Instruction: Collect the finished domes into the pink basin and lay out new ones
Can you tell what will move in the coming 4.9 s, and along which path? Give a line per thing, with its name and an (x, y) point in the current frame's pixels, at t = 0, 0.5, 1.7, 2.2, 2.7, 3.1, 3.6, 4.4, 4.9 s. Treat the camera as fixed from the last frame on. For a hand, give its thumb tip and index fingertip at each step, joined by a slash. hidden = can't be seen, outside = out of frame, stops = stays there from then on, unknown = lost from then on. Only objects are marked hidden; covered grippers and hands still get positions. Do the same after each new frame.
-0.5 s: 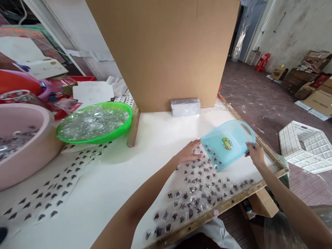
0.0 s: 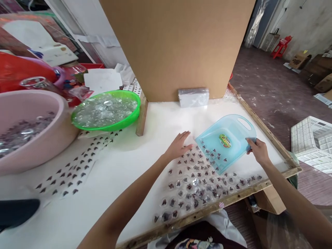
light blue plastic scoop: (225, 142) (216, 144) (216, 144) (215, 146) (209, 148) (205, 150) (203, 150) (209, 149) (207, 149)
batch of small clear printed domes: (200, 161) (200, 161) (206, 156) (208, 161) (200, 161) (194, 162) (197, 158) (202, 157) (200, 154)
left hand: (192, 144)/(190, 132) (200, 162)/(191, 141) (159, 181)/(158, 161) (99, 243)/(86, 243) (157, 196)/(151, 184) (186, 172)/(175, 154) (202, 157)/(198, 143) (195, 183)/(187, 156) (206, 158)/(199, 143)
right hand: (246, 138)/(249, 144) (235, 141)/(239, 149) (236, 140)/(239, 145) (232, 145)/(234, 145) unknown

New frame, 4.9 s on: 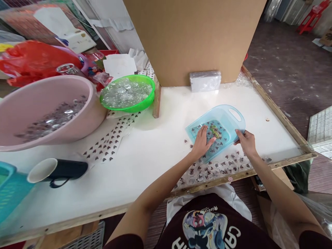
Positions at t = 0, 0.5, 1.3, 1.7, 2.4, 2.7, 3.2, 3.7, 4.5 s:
light blue plastic scoop: (216, 131) (219, 133) (214, 134) (208, 133) (69, 64) (1, 71) outside (82, 42) (294, 130)
batch of small clear printed domes: (209, 137) (212, 141) (209, 140) (204, 135) (90, 77) (57, 90) (46, 120) (46, 120) hidden
left hand: (216, 139)/(209, 125) (190, 165)/(182, 137) (208, 137)/(203, 129) (159, 130)/(165, 120) (157, 140)/(158, 137) (156, 140)/(157, 136) (156, 140)/(158, 136) (159, 139)/(160, 136) (159, 182)/(157, 157)
right hand: (235, 129)/(237, 136) (240, 132)/(243, 140) (233, 135)/(234, 142) (230, 131)/(232, 135) (91, 53)/(98, 55) outside/(26, 62) outside (120, 42)/(133, 50) (327, 137)/(328, 137)

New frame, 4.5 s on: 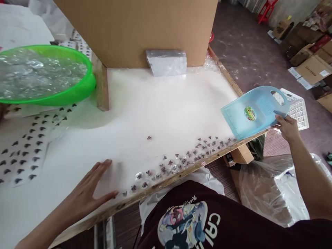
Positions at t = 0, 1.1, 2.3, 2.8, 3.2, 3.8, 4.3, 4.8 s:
light blue plastic scoop: (253, 113) (215, 129) (206, 123) (197, 121) (199, 121) (198, 124) (200, 122) (222, 126)
batch of small clear printed domes: (179, 160) (179, 152) (184, 132) (181, 129) (185, 128) (184, 131) (188, 129) (209, 130)
left hand: (120, 189)/(112, 161) (161, 177)/(155, 151) (160, 119)/(156, 111) (162, 114)/(169, 112) (163, 126)/(167, 112) (153, 128)/(158, 120) (171, 133)/(177, 117) (175, 175)/(184, 159)
right hand: (274, 116)/(275, 116) (234, 135)/(232, 135) (222, 129)/(220, 133) (213, 128)/(211, 133) (219, 127)/(215, 129) (215, 130)/(213, 135) (220, 129)/(217, 131) (242, 130)/(240, 131)

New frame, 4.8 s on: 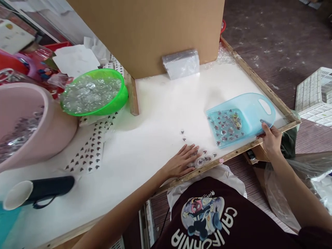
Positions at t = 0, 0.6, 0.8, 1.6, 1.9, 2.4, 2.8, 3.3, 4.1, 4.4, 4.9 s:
light blue plastic scoop: (239, 120) (252, 113) (251, 117) (225, 122) (222, 122) (232, 116) (236, 117) (229, 120) (220, 123) stops
batch of small clear printed domes: (226, 125) (237, 120) (237, 123) (211, 128) (212, 128) (220, 121) (225, 123) (218, 125) (214, 129) stops
left hand: (194, 169)/(202, 155) (222, 161)/(230, 152) (216, 157)/(222, 149) (204, 134)/(197, 118) (206, 125)/(204, 119) (211, 154)/(220, 149) (209, 162)/(220, 159) (186, 138)/(177, 124) (204, 119)/(208, 114) (188, 131)/(185, 122) (185, 125)/(189, 118)
right hand: (263, 123)/(261, 124) (277, 119)/(274, 122) (276, 121)/(274, 125) (246, 126)/(244, 132) (242, 127)/(239, 131) (255, 123)/(252, 125) (258, 122)/(256, 126) (250, 123)/(248, 128) (240, 126)/(237, 131) (243, 126)/(241, 131) (243, 128)/(240, 131)

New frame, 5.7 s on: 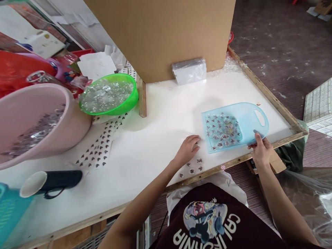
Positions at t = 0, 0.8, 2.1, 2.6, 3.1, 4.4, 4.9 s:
light blue plastic scoop: (233, 127) (227, 128) (229, 130) (224, 133) (224, 132) (225, 128) (218, 128)
batch of small clear printed domes: (223, 131) (217, 132) (221, 136) (217, 138) (217, 136) (217, 131) (212, 132)
left hand: (198, 145)/(201, 140) (184, 151)/(185, 145) (184, 177)/(185, 156) (205, 166)/(204, 146) (213, 142)/(209, 128) (190, 169)/(200, 164) (195, 141)/(201, 133)
right hand: (256, 134)/(253, 134) (250, 134)/(248, 135) (253, 135)/(250, 136) (246, 137)/(245, 142) (245, 138)/(243, 140) (248, 132)/(246, 134) (241, 133)/(239, 133)

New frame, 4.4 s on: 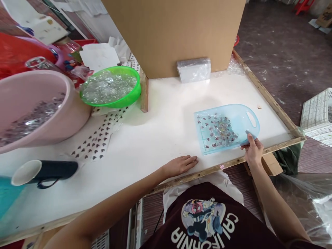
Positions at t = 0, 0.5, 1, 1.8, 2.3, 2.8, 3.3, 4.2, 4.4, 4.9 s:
light blue plastic scoop: (226, 128) (220, 128) (220, 126) (214, 127) (184, 119) (64, 64) outside outside (20, 33) (248, 76)
batch of small clear printed domes: (217, 131) (213, 132) (213, 128) (209, 131) (185, 124) (79, 72) (32, 98) (17, 121) stops
left hand: (189, 166)/(199, 163) (197, 139)/(203, 132) (183, 172)/(188, 172) (178, 157)/(181, 160) (114, 133)/(120, 131) (131, 133)/(136, 131) (137, 133)/(141, 132) (139, 134)/(143, 133) (138, 133)/(143, 132) (142, 133)/(146, 133)
right hand: (249, 134)/(246, 136) (242, 134)/(240, 135) (242, 131)/(240, 133) (233, 132)/(234, 133) (201, 119)/(205, 119) (87, 48)/(91, 53) outside outside (42, 18)/(76, 35) (265, 85)/(269, 90)

